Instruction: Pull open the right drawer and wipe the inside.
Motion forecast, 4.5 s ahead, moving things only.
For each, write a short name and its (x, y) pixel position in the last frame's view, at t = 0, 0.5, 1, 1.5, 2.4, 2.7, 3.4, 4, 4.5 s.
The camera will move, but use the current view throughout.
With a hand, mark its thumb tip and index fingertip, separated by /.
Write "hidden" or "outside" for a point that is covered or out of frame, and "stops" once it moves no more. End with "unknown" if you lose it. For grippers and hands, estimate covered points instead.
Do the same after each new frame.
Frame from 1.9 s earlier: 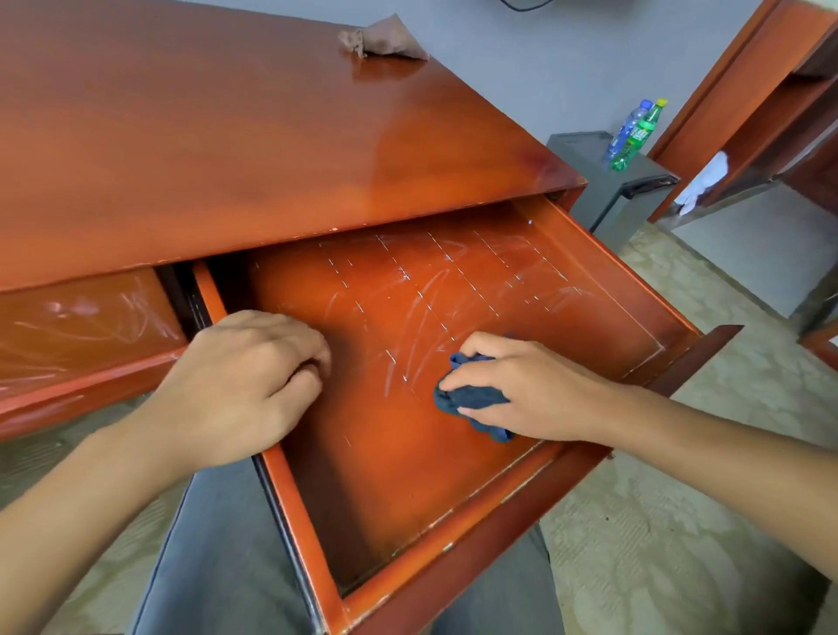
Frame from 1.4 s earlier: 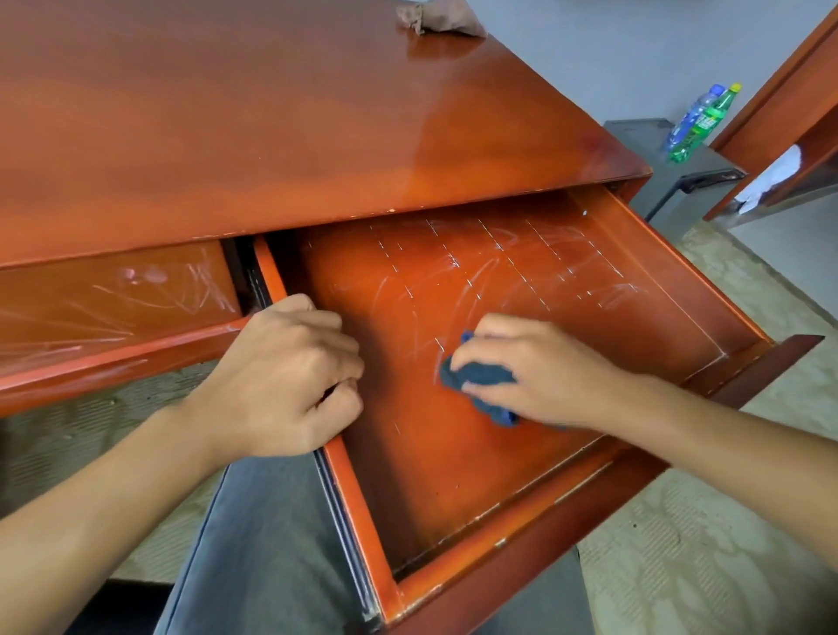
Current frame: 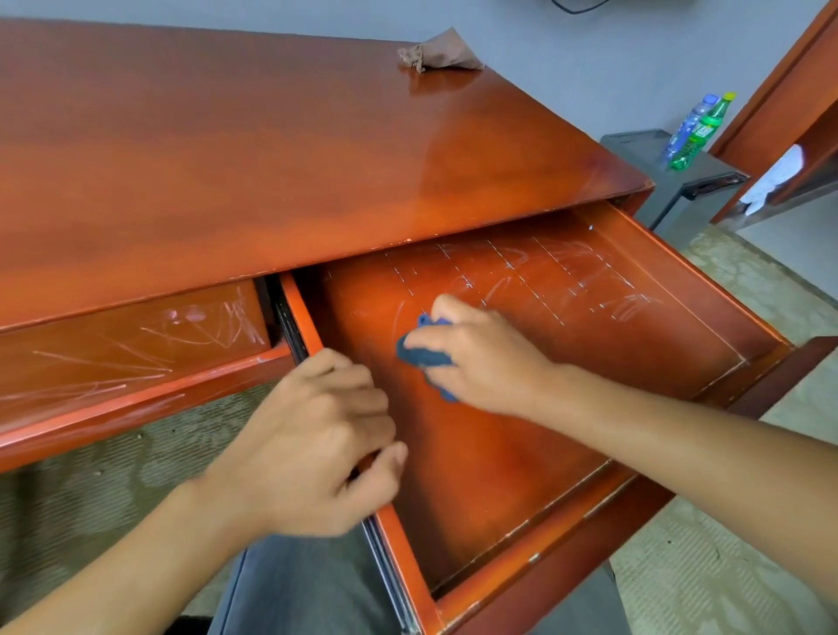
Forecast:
blue cleaning cloth: (427, 355) (372, 372) (416, 356) (478, 350) (546, 374) (580, 342) (539, 329) (532, 338) (581, 331)
left hand: (399, 430)/(359, 454) (442, 516)/(396, 527) (444, 541)/(399, 542) (409, 430)/(404, 432) (484, 414)/(485, 346) (485, 414)/(491, 352) (477, 395)/(467, 328) (479, 395)/(466, 326) (492, 401)/(495, 339)
right hand: (421, 359)/(403, 347) (365, 397)/(357, 388) (397, 360)/(380, 347) (455, 333)/(448, 308) (528, 368)/(506, 331) (560, 327)/(546, 296) (520, 317)/(500, 283) (513, 322)/(485, 292) (560, 317)/(549, 280)

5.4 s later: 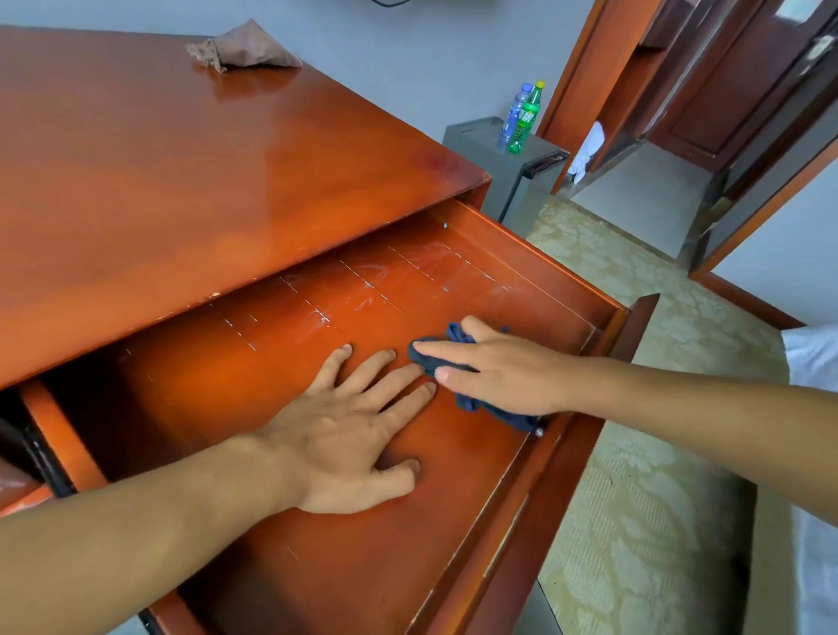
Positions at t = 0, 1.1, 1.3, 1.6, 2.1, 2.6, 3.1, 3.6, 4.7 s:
blue cleaning cloth: (465, 372) (505, 413) (551, 348) (438, 510) (465, 480) (600, 310) (551, 294) (548, 289) (513, 271)
left hand: (423, 461)/(437, 377) (430, 457)/(440, 376) (425, 456)/(435, 376) (425, 456)/(436, 379) (426, 444)/(439, 378) (433, 443)/(443, 372) (481, 409)/(493, 351) stops
right hand: (435, 372)/(408, 336) (491, 422)/(495, 398) (541, 346)/(540, 322) (423, 529)/(422, 484) (466, 490)/(457, 485) (606, 304)/(598, 304) (563, 297)/(547, 282) (553, 290)/(548, 279) (505, 253)/(513, 233)

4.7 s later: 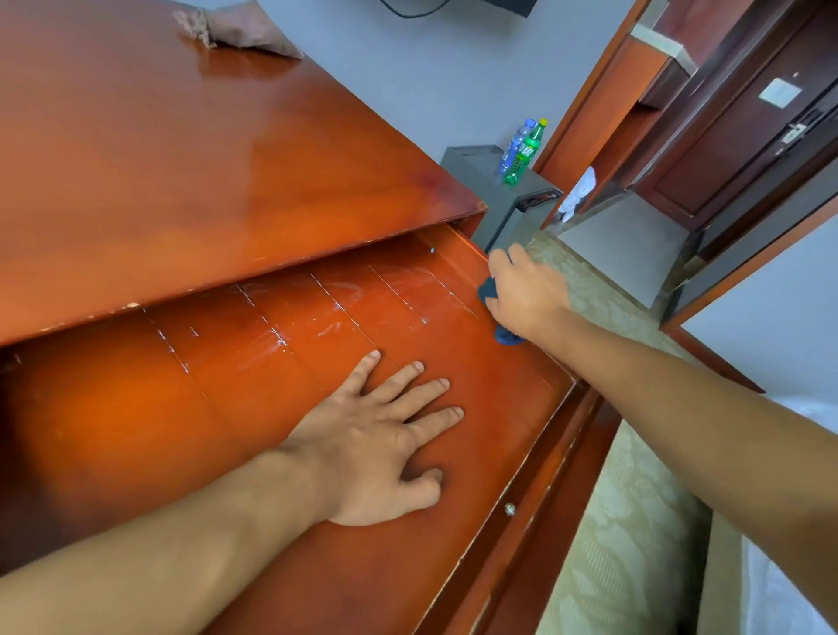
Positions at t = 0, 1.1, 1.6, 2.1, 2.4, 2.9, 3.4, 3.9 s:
blue cleaning cloth: (498, 310) (473, 320) (472, 313) (462, 317) (472, 327) (473, 319) (443, 328) (428, 312)
left hand: (447, 469)/(468, 399) (446, 470)/(465, 400) (443, 470)/(462, 400) (444, 471)/(465, 401) (443, 469)/(462, 400) (443, 468)/(462, 398) (441, 472)/(461, 401) (385, 480)/(400, 410)
right hand: (491, 290)/(502, 271) (457, 299)/(449, 298) (464, 291)/(460, 303) (448, 292)/(440, 290) (460, 306)/(448, 289) (463, 301)/(449, 284) (417, 311)/(415, 295) (402, 280)/(403, 272)

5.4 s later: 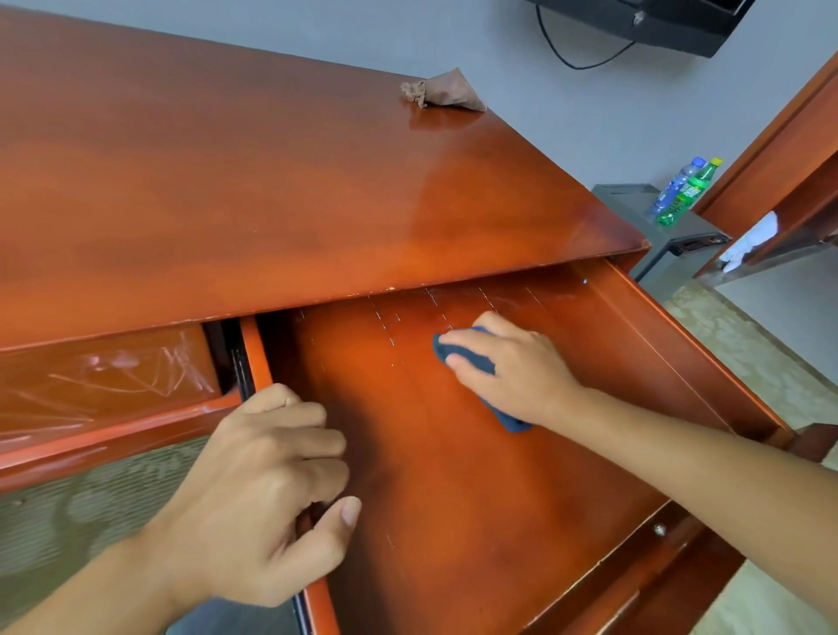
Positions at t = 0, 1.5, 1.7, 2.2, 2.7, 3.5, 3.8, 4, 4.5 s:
blue cleaning cloth: (477, 371) (348, 346) (302, 342) (343, 371) (407, 330) (468, 298) (531, 305) (515, 333) (568, 278)
left hand: (351, 494)/(323, 505) (351, 485)/(305, 517) (358, 491)/(314, 519) (352, 484)/(310, 518) (348, 482)/(309, 517) (340, 508)/(306, 535) (408, 488)/(456, 426) (507, 433)/(508, 368) (508, 434)/(512, 370)
right hand: (454, 352)/(441, 335) (322, 314)/(322, 305) (284, 358)/(284, 347) (329, 363)/(314, 323) (394, 363)/(399, 310) (465, 319)/(454, 280) (530, 332)/(516, 297) (535, 357)/(500, 318) (567, 298)/(555, 263)

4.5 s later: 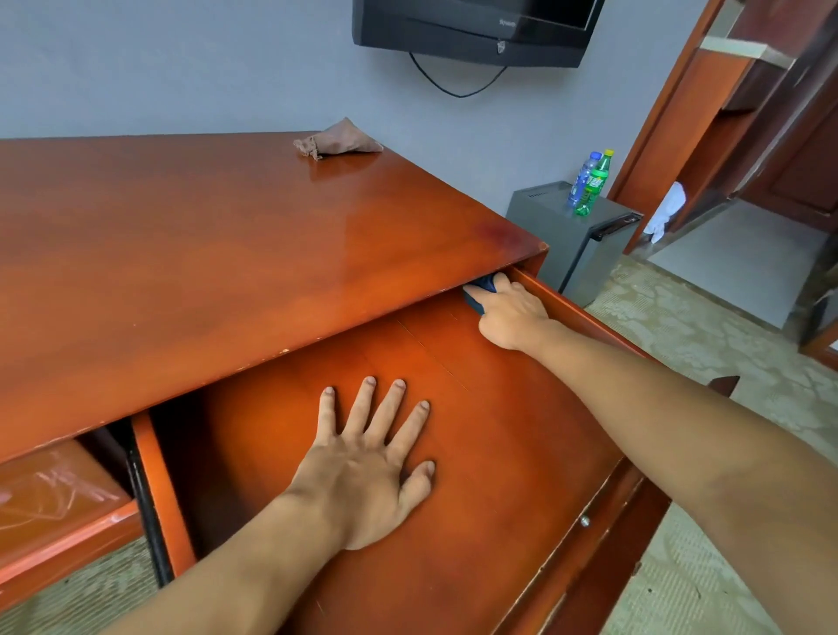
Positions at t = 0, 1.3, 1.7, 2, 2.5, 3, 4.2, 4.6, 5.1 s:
blue cleaning cloth: (481, 292) (505, 323) (443, 443) (591, 373) (507, 532) (386, 633) (376, 352) (276, 550) (313, 405)
left hand: (435, 462)/(431, 397) (438, 462)/(429, 399) (390, 411)/(380, 407) (402, 428)/(406, 399) (394, 427)/(397, 406) (388, 421)/(375, 370) (270, 452)/(288, 454) (230, 442)/(242, 450) (201, 436)/(210, 403)
right hand: (483, 311)/(467, 280) (500, 305)/(510, 295) (438, 457)/(419, 419) (592, 385)/(598, 369) (492, 547)/(502, 530) (387, 617)/(382, 594) (374, 358)/(380, 335) (265, 594)/(239, 560) (311, 426)/(317, 392)

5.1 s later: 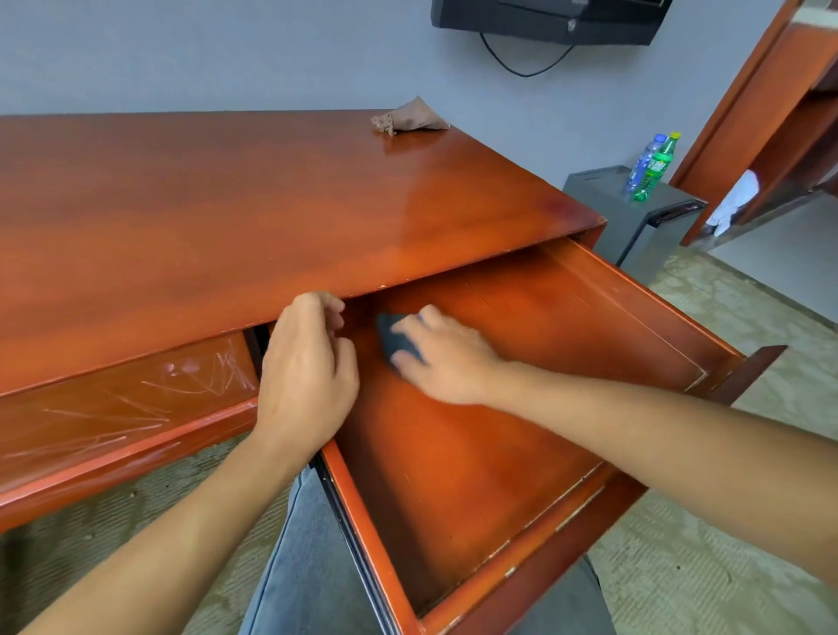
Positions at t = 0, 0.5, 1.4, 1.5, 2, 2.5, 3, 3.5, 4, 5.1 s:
blue cleaning cloth: (397, 338) (352, 290) (544, 226) (569, 219) (461, 243) (249, 313) (562, 217) (598, 249) (660, 310) (736, 334)
left hand: (327, 340)/(337, 314) (232, 265)/(240, 287) (418, 248)/(423, 221) (418, 247)/(423, 221) (402, 188)/(421, 210) (359, 186)/(373, 191) (516, 257)/(507, 223) (510, 256)/(506, 217) (503, 254)/(503, 218) (701, 480)/(700, 398)
right hand: (395, 353)/(399, 329) (339, 320)/(345, 257) (544, 255)/(553, 210) (562, 244)/(576, 204) (468, 277)/(460, 228) (297, 319)/(232, 276) (563, 246)/(567, 194) (585, 272)/(613, 259) (647, 326)/(682, 330) (750, 353)/(742, 338)

